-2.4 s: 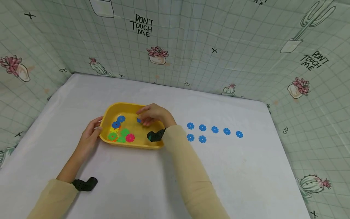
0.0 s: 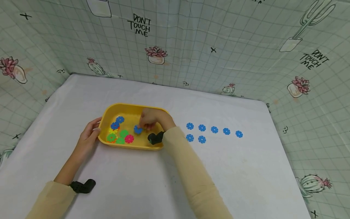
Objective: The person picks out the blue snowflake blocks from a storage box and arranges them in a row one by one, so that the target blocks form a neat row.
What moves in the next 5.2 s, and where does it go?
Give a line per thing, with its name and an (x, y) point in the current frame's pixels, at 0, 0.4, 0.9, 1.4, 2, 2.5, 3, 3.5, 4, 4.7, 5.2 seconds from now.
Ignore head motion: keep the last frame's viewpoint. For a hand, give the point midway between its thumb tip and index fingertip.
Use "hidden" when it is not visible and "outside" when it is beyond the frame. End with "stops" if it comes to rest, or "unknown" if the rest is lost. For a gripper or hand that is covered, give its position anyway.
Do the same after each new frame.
blue snowflake block: (138, 130) (147, 125) (172, 127) (197, 134) (207, 138) (212, 140) (215, 141) stops
right hand: (145, 125) (153, 124) (177, 127) (200, 135) (211, 139) (216, 139) (218, 141) (218, 141) (218, 141) (216, 136) (186, 135)

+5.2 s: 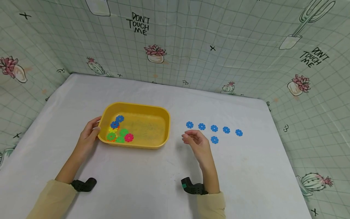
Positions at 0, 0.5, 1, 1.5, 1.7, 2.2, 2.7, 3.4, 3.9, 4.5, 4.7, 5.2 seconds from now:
blue snowflake block: (115, 125) (115, 125) (115, 125) (115, 125) (114, 125) (115, 124) (113, 126) (112, 128) (113, 127) (113, 122) (118, 122) (143, 130)
right hand: (186, 133) (147, 135) (127, 125) (118, 119) (117, 120) (117, 123) (117, 125) (115, 127) (116, 127) (117, 123) (121, 124) (146, 132)

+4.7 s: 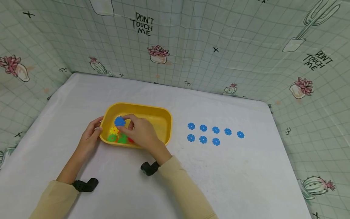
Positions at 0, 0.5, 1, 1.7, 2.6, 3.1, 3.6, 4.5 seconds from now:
blue snowflake block: (120, 122) (145, 131) (182, 140) (220, 143) (229, 143) stops
right hand: (123, 124) (148, 133) (183, 141) (220, 143) (230, 142) stops

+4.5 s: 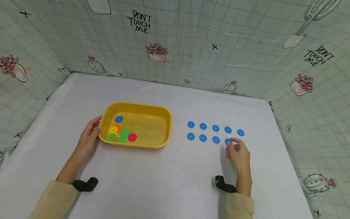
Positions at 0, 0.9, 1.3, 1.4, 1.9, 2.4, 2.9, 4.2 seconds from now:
blue snowflake block: (119, 119) (119, 119) (119, 119) (119, 119) (119, 119) (119, 120) (121, 122) (157, 111)
right hand: (229, 139) (161, 134) (135, 116) (130, 115) (120, 117) (121, 120) (123, 122) (162, 112)

